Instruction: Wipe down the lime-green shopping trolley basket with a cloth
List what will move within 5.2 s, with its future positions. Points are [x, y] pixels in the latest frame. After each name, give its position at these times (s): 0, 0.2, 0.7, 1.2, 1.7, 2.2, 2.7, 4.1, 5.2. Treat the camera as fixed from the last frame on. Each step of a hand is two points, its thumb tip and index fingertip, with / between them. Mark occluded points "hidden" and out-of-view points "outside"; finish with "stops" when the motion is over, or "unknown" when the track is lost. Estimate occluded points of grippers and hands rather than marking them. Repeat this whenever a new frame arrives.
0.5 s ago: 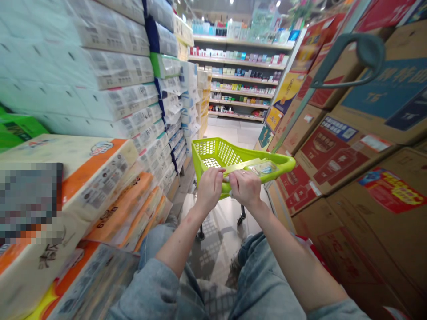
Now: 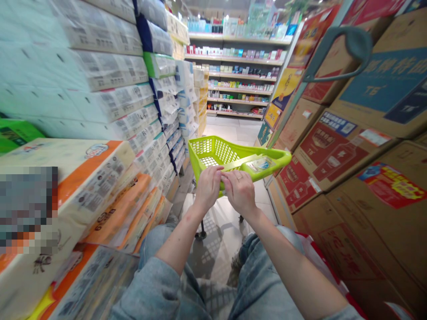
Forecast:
lime-green shopping trolley: [227, 159] [228, 159] [227, 159] [226, 159] [226, 161] [223, 162] [224, 164] [213, 169] [213, 167]
crumpled whitish cloth: hidden hidden hidden hidden [232, 179] [231, 181] [242, 183] [247, 180] [248, 190]
left hand: [219, 171]/[225, 170] [219, 171]/[225, 170] [216, 170]/[223, 170] [216, 172]/[223, 170] [218, 175]/[224, 180] [219, 176]/[225, 179] [230, 181]/[234, 182] [236, 190]/[234, 175] [242, 191]/[247, 184]
right hand: [224, 178]/[222, 177] [222, 172]/[223, 177] [224, 181]/[220, 176] [218, 174]/[222, 179] [237, 187]/[231, 178] [237, 189]/[232, 181] [250, 176]/[246, 187] [247, 194]/[247, 177] [266, 159]/[260, 152]

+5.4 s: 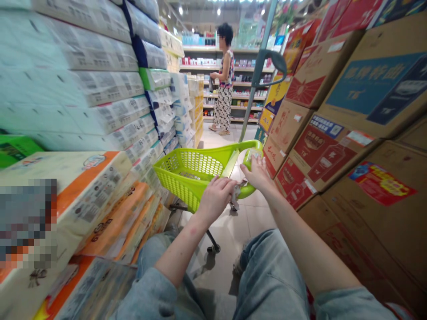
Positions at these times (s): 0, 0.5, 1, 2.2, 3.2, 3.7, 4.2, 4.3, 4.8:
lime-green shopping trolley: [206, 172] [207, 172] [207, 171] [210, 173] [212, 171] stops
crumpled whitish cloth: [236, 193] [235, 204] [239, 190] [238, 183] [239, 170] [243, 159] [246, 158] [246, 157] [240, 176]
left hand: [230, 194]/[239, 185] [242, 183]/[236, 190] [240, 189]/[236, 187] [233, 179]/[233, 187] [237, 177]/[240, 175] [244, 169]/[245, 159] unknown
right hand: [241, 164]/[252, 155] [246, 164]/[251, 155] [245, 154]/[254, 148] [253, 157]/[259, 150] stops

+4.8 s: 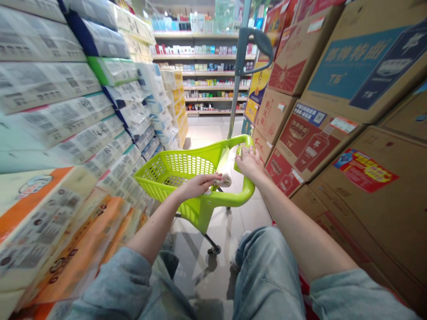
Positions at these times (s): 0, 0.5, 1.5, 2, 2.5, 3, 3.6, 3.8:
crumpled whitish cloth: [224, 180] [227, 187] [209, 188] [199, 200] [183, 190] [185, 191] [174, 186] [180, 189]
left hand: [216, 181]/[225, 180] [222, 202]/[227, 188] [208, 205]/[208, 187] [197, 208]/[198, 198] [187, 196]/[185, 187] [187, 198]/[187, 189] [178, 193]/[179, 187] [181, 193]/[180, 189]

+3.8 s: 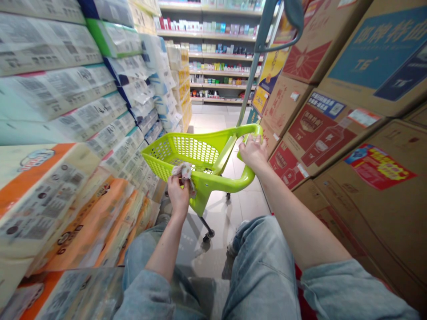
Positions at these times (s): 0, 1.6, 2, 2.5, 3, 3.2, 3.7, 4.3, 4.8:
crumpled whitish cloth: [184, 174] [200, 207] [201, 192] [200, 192] [199, 190] [198, 190] [198, 197] [199, 194] [197, 194]
left hand: [186, 178]/[184, 174] [206, 206]/[204, 204] [210, 194]/[203, 192] [210, 193]/[203, 192] [211, 192]/[204, 189] [210, 193]/[201, 186] [204, 199]/[199, 198] [203, 196]/[198, 194] [198, 196]/[195, 193]
right hand: [242, 143]/[249, 138] [239, 142]/[248, 135] [232, 147]/[237, 138] [223, 155]/[223, 151] [217, 159]/[221, 165] [215, 164]/[218, 170] [202, 176]/[208, 177] [203, 176]/[210, 180] [205, 176]/[220, 184]

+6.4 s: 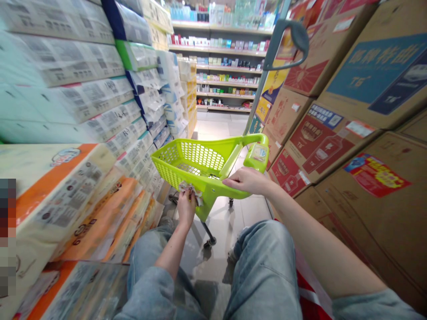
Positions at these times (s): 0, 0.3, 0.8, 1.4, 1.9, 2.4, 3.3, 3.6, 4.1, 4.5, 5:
lime-green shopping trolley: [207, 168] [207, 168] [209, 169] [209, 169] [208, 170] [211, 171] [214, 171] [217, 170] [219, 172] [220, 175] [220, 176]
crumpled whitish cloth: [190, 191] [199, 202] [204, 187] [216, 180] [228, 180] [213, 180] [202, 177] [205, 174] [217, 180] [196, 185] [209, 184]
left hand: [193, 193]/[195, 192] [199, 205]/[202, 206] [203, 195]/[204, 186] [211, 186]/[216, 179] [225, 183]/[225, 181] [210, 182]/[211, 180] [198, 178]/[200, 176] [203, 177]/[202, 175] [214, 184]/[213, 183] [193, 189]/[194, 187] [205, 188]/[206, 187]
right hand: [224, 181]/[236, 190] [225, 181]/[237, 190] [230, 184]/[241, 192] [233, 182]/[244, 191] [228, 171]/[239, 179] [236, 170]/[244, 176] [238, 168]/[246, 173] [239, 165]/[244, 170] [237, 171]/[245, 176] [238, 175]/[245, 181] [239, 177]/[244, 183]

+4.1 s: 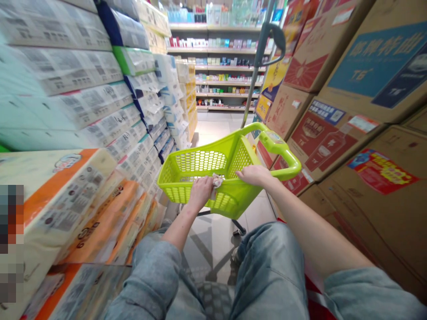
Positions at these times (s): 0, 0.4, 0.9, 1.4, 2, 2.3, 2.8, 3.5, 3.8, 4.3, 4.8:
crumpled whitish cloth: [217, 181] [196, 186] [209, 185] [194, 186] [189, 189] [202, 193] [223, 193] [221, 195] [207, 180] [217, 184] [216, 188]
left hand: [214, 185]/[213, 184] [193, 191]/[194, 189] [205, 189]/[206, 189] [189, 192]/[191, 189] [189, 198]/[191, 190] [203, 199]/[206, 195] [223, 196]/[225, 194] [218, 199]/[222, 195] [205, 186]/[206, 180] [215, 188]/[218, 181] [211, 187]/[211, 187]
right hand: [236, 172]/[245, 176] [237, 176]/[245, 181] [238, 177]/[244, 183] [237, 176]/[244, 182] [238, 176]/[244, 182] [235, 176]/[241, 182] [233, 175]/[238, 181] [232, 176]/[238, 182] stops

